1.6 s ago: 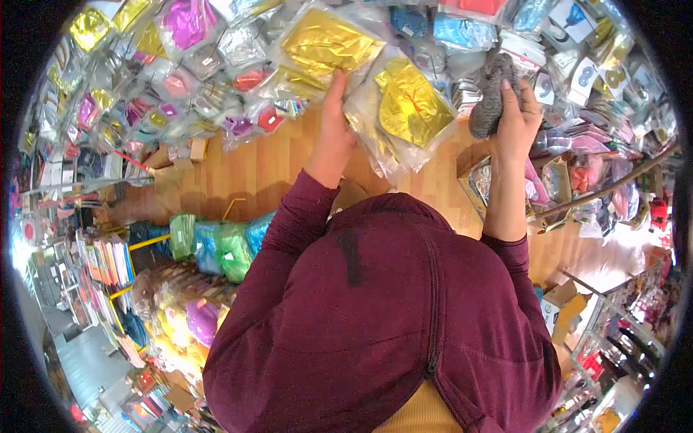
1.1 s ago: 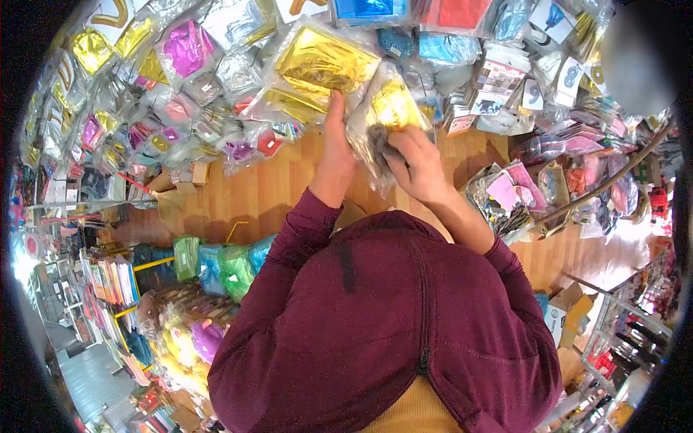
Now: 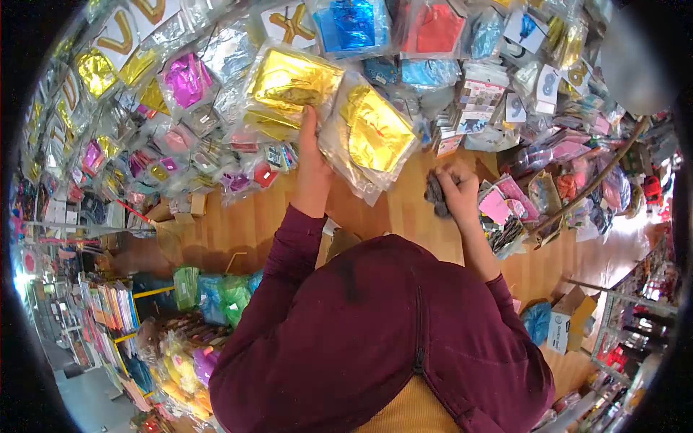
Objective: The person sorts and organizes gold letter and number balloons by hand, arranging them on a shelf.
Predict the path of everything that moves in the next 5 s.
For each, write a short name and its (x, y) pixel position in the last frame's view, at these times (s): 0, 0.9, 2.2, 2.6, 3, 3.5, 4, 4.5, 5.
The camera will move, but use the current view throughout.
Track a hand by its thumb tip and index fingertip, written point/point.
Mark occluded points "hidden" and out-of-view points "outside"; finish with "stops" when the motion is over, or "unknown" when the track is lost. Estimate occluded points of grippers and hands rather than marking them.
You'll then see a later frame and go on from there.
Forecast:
bunch of gold foil balloon packets: (334, 108) (322, 121) (278, 134) (282, 126) (287, 121) (298, 131) (269, 127) (247, 112) (263, 119)
grey cloth: (436, 193) (399, 194) (359, 150) (321, 71) (286, 40) (275, 94) (298, 9) (281, 168) (292, 77)
left hand: (310, 107)/(332, 96) (303, 118)/(324, 109) (276, 124)/(297, 119) (268, 121)/(304, 113) (272, 118)/(296, 109) (299, 120)/(317, 118) (261, 125)/(282, 117) (243, 119)/(269, 106) (247, 117)/(274, 102)
right hand: (433, 178)/(436, 172) (403, 175)/(399, 168) (347, 112)/(344, 107) (306, 39)/(306, 31) (280, 35)/(282, 21) (296, 83)/(261, 72) (306, 18)/(294, 5) (301, 172)/(280, 166) (317, 99)/(300, 72)

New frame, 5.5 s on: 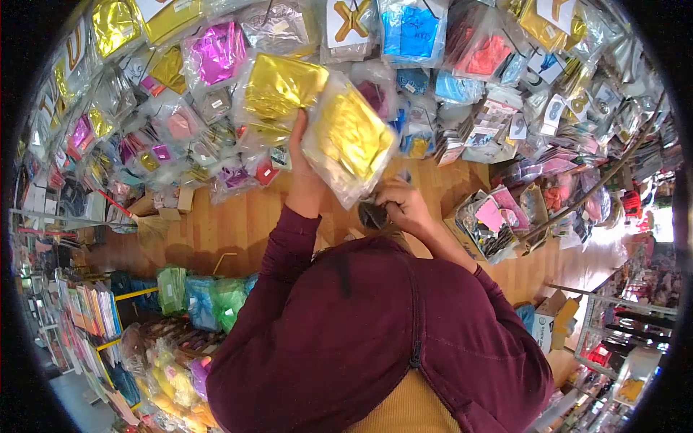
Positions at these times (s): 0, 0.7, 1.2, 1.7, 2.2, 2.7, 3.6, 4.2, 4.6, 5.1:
bunch of gold foil balloon packets: (319, 114) (351, 117) (340, 117) (356, 122) (356, 134) (355, 166) (357, 146) (334, 108) (326, 105) (333, 111)
grey cloth: (372, 213) (422, 191) (408, 198) (431, 137) (405, 99) (346, 133) (378, 98) (352, 164) (410, 162) (396, 177)
left hand: (302, 111)/(340, 102) (338, 111)/(363, 108) (329, 114)/(345, 109) (355, 128)/(358, 135) (355, 129)/(367, 134) (353, 134)/(360, 126) (352, 140)/(364, 142) (328, 113)/(351, 109) (315, 103)/(330, 96) (326, 110)/(337, 107)
right hand: (393, 201)/(381, 198) (425, 173)/(426, 154) (409, 179)/(406, 158) (444, 115)/(441, 110) (404, 69)/(406, 66) (358, 146)/(347, 126) (399, 108)/(385, 92) (372, 172)/(357, 159) (409, 166)/(414, 145) (407, 164)/(403, 153)

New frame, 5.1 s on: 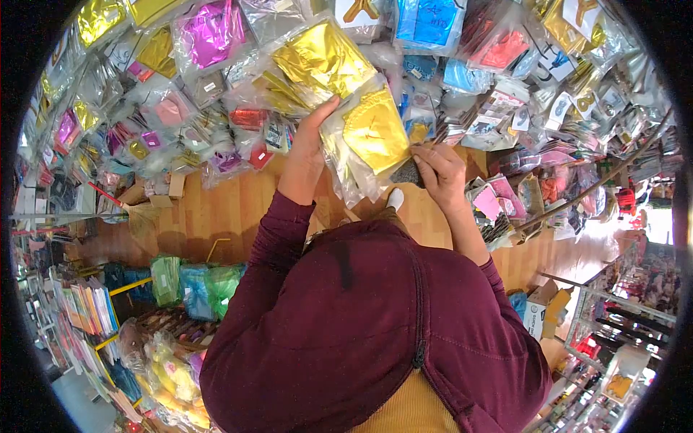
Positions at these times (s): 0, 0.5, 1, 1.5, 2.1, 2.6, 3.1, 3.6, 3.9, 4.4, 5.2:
bunch of gold foil balloon packets: (344, 100) (381, 128) (386, 129) (416, 147) (407, 100) (409, 101) (403, 93) (416, 99) (426, 103) (424, 105) (436, 145)
grey cloth: (409, 172) (438, 87) (458, 68) (420, 86) (424, 137) (494, 155) (426, 184) (455, 183) (462, 182) (458, 189) (486, 129)
left hand: (337, 98)/(348, 94) (359, 116)/(382, 119) (378, 125)/(393, 129) (417, 138)/(419, 142) (399, 114)/(413, 109) (399, 98)/(412, 94) (395, 86)/(416, 87) (411, 97)/(418, 96) (418, 102)/(421, 99) (422, 107)/(425, 103) (416, 126)/(428, 133)
right hand: (421, 159)/(418, 148) (450, 61)/(453, 58) (462, 69)/(465, 49) (438, 100)/(428, 74) (446, 141)/(436, 123) (499, 159)/(501, 139) (439, 177)/(435, 163) (459, 172)/(468, 151) (469, 167)/(474, 153) (466, 174)/(468, 168) (498, 90)/(500, 86)

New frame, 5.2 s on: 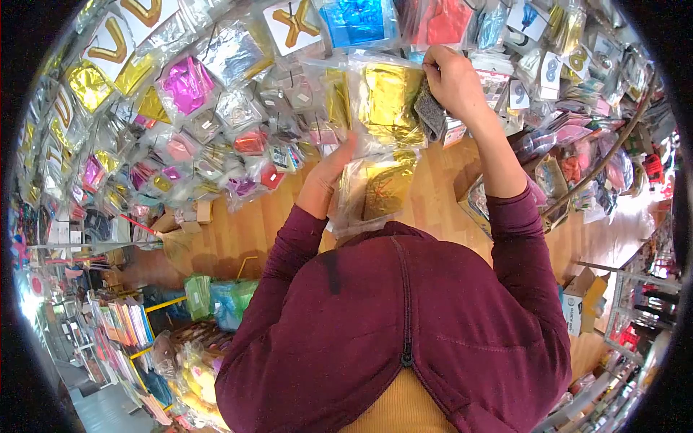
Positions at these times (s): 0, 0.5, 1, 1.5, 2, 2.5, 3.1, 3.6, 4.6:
bunch of gold foil balloon packets: (379, 141) (377, 163) (391, 149) (368, 120) (350, 104) (355, 110) (371, 152) (365, 155) (353, 113)
grey cloth: (430, 110) (377, 128) (397, 82) (440, 87) (388, 190) (433, 170) (424, 134) (420, 95) (363, 133)
left hand: (352, 127)/(378, 131) (366, 136)/(378, 131) (394, 148)/(398, 153) (371, 132)/(377, 127) (350, 109)/(364, 104) (344, 113)/(364, 111) (342, 138)/(371, 134) (352, 144)/(373, 147) (354, 124)/(370, 123)
right hand: (432, 65)/(432, 59) (392, 142)/(382, 124) (414, 90)/(400, 70) (448, 101)/(440, 77) (405, 181)/(397, 177) (431, 156)/(435, 141) (428, 103)/(429, 100) (432, 76)/(430, 70) (395, 120)/(376, 105)

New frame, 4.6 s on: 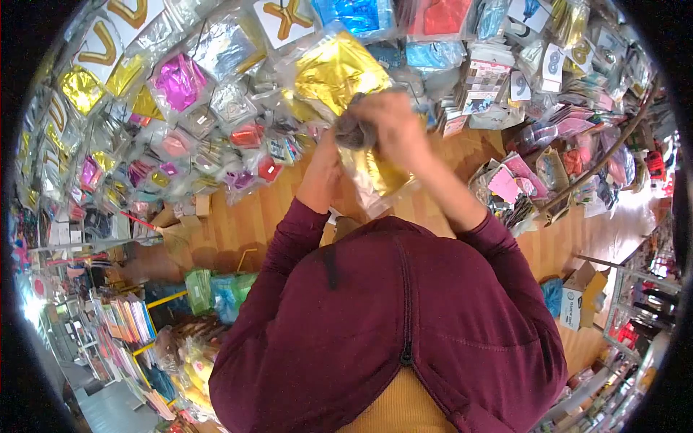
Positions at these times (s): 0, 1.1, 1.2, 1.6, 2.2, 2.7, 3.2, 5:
bunch of gold foil balloon packets: (346, 106) (346, 107) (354, 114) (386, 151) (382, 149) (339, 114) (340, 116) (341, 122)
grey cloth: (355, 128) (417, 176) (429, 154) (417, 94) (383, 89) (363, 157) (423, 157) (384, 171)
left hand: (347, 118)/(364, 116) (337, 105)/(352, 103) (344, 114)/(357, 112) (372, 151)/(383, 149) (380, 149)/(388, 149) (343, 123)/(353, 119) (325, 117)/(337, 109) (342, 128)/(352, 117)
right hand: (389, 113)/(368, 99) (424, 153)/(424, 143) (437, 129)/(436, 122) (422, 64)/(427, 55) (402, 100)/(395, 94) (369, 178)/(372, 169) (419, 157)/(419, 136) (380, 183)/(386, 176)

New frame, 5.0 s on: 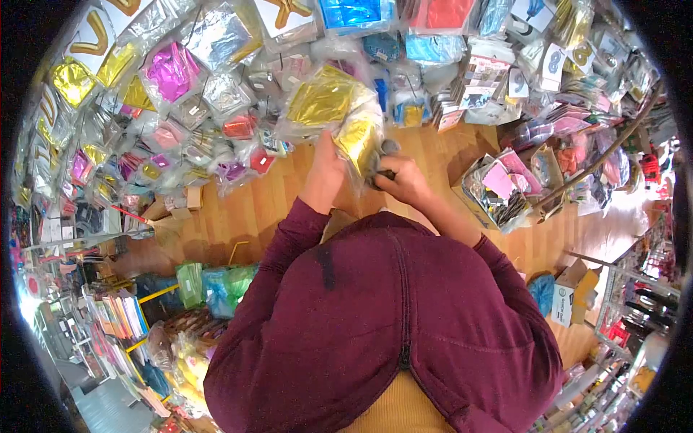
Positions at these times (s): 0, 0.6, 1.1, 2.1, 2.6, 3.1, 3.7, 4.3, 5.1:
bunch of gold foil balloon packets: (338, 114) (343, 116) (362, 138) (370, 151) (335, 120) (333, 125) (365, 146) (362, 142) (360, 105)
grey cloth: (381, 165) (408, 172) (432, 169) (378, 107) (363, 160) (404, 174) (398, 85) (366, 110) (417, 174)
left hand: (339, 119)/(349, 109) (331, 105)/(347, 99) (350, 141)/(359, 140) (369, 151)/(381, 149) (337, 121)/(356, 112) (319, 111)/(338, 102) (360, 136)/(376, 131) (365, 135)/(378, 127) (349, 121)/(343, 96)
right hand: (377, 177)/(384, 169) (407, 163)/(407, 146) (425, 147)/(432, 145) (382, 105)/(387, 102) (362, 173)/(368, 168) (397, 166)/(401, 147) (391, 63)/(395, 57) (363, 114)/(372, 111) (421, 130)/(399, 125)

